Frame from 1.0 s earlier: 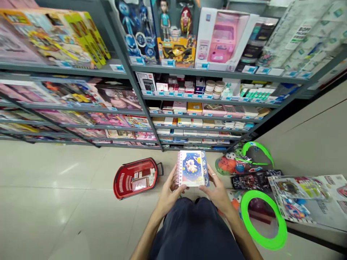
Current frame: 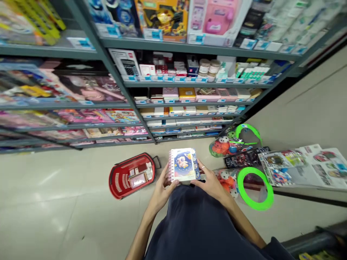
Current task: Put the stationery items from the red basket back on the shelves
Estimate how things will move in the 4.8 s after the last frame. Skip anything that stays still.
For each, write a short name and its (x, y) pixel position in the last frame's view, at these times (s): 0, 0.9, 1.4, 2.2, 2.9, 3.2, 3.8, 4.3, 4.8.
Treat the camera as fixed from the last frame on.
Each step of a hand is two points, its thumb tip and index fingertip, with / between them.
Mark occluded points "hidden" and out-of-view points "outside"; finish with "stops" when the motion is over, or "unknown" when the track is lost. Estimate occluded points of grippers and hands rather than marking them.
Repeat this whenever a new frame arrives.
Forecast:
blue astronaut spiral notebook: (183, 165) (228, 137) (244, 137) (252, 129) (229, 134) (230, 135) (223, 117) (223, 107) (222, 106)
left hand: (177, 178)/(168, 163) (230, 145)/(212, 134) (247, 144)/(230, 133) (255, 138)/(242, 126) (224, 127)/(220, 128) (229, 126)/(225, 128) (222, 123)/(218, 119) (222, 110)/(218, 110) (220, 108)/(217, 107)
right hand: (192, 181)/(196, 158) (233, 151)/(236, 136) (252, 147)/(250, 135) (262, 140)/(259, 128) (246, 139)/(242, 143) (238, 134)/(235, 132) (228, 120)/(229, 118) (228, 108)/(227, 105) unknown

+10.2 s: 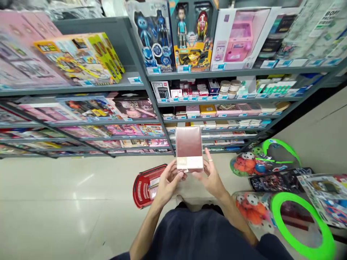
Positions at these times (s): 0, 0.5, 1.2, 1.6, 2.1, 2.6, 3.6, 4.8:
dark red notebook with white label: (189, 149) (212, 157) (181, 124) (180, 111) stops
left hand: (182, 171)/(179, 157) (216, 183)/(200, 165) (177, 135)/(178, 129) (176, 119)/(177, 114) (177, 119)/(177, 116) (177, 117)/(175, 114) (176, 113)/(176, 114) (177, 115)/(177, 116)
right hand: (193, 171)/(202, 148) (222, 181)/(223, 157) (183, 133)/(185, 125) (181, 119)/(181, 112) (183, 120)/(183, 115) (183, 116)/(182, 114) (183, 113)/(182, 112) (184, 115)/(185, 116)

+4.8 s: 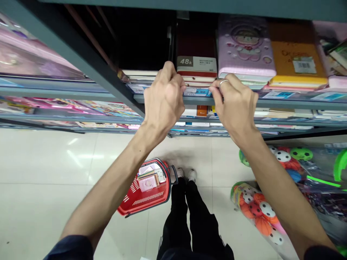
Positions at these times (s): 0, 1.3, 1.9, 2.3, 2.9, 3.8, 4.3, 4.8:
pink cartoon notebook: (147, 183) (147, 183) (145, 184) (144, 184) (178, 217) hidden hidden hidden
left hand: (184, 86)/(185, 89) (157, 183)/(154, 181) (151, 181)/(152, 180) (142, 185)/(140, 184) (167, 256)/(173, 230) unknown
right hand: (211, 86)/(211, 88) (191, 202)/(194, 196) (188, 202)/(190, 197) (181, 207)/(183, 203) (187, 236)/(187, 217) unknown

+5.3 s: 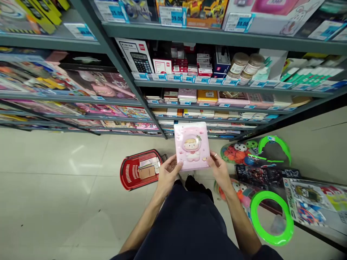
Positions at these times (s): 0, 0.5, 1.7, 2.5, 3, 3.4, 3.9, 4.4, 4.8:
pink cartoon notebook: (192, 146) (192, 118) (187, 93) stops
left hand: (184, 163)/(181, 155) (189, 132)/(182, 121) (185, 100)/(179, 91) (186, 99)/(178, 90) (184, 99)/(179, 90) (181, 99)/(177, 96) (180, 102)/(178, 102) (181, 102)/(179, 103) (177, 132)/(177, 133)
right hand: (206, 159)/(204, 150) (199, 130)/(202, 121) (191, 100)/(194, 92) (192, 98)/(194, 90) (191, 97)/(194, 91) (194, 99)/(197, 95) (190, 102)/(191, 103) (189, 102)/(189, 101) (190, 128)/(190, 128)

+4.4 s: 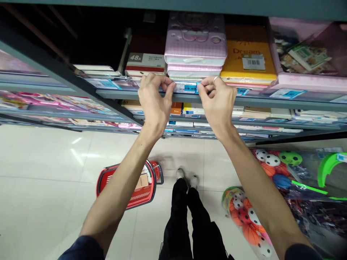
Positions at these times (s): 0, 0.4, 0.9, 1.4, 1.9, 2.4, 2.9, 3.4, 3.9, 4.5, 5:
tan A5 notebook with blue spine: (142, 181) (142, 181) (142, 181) (142, 181) (136, 178) (131, 211) outside outside outside outside (219, 229)
left hand: (177, 82)/(172, 85) (169, 149)/(169, 151) (136, 201)/(136, 203) (145, 177)/(146, 172) (132, 183)/(135, 181) (66, 251)/(90, 220) unknown
right hand: (198, 82)/(199, 82) (196, 141)/(197, 139) (188, 221)/(194, 208) (181, 203)/(186, 196) (183, 210)/(187, 204) (136, 234)/(144, 217) unknown

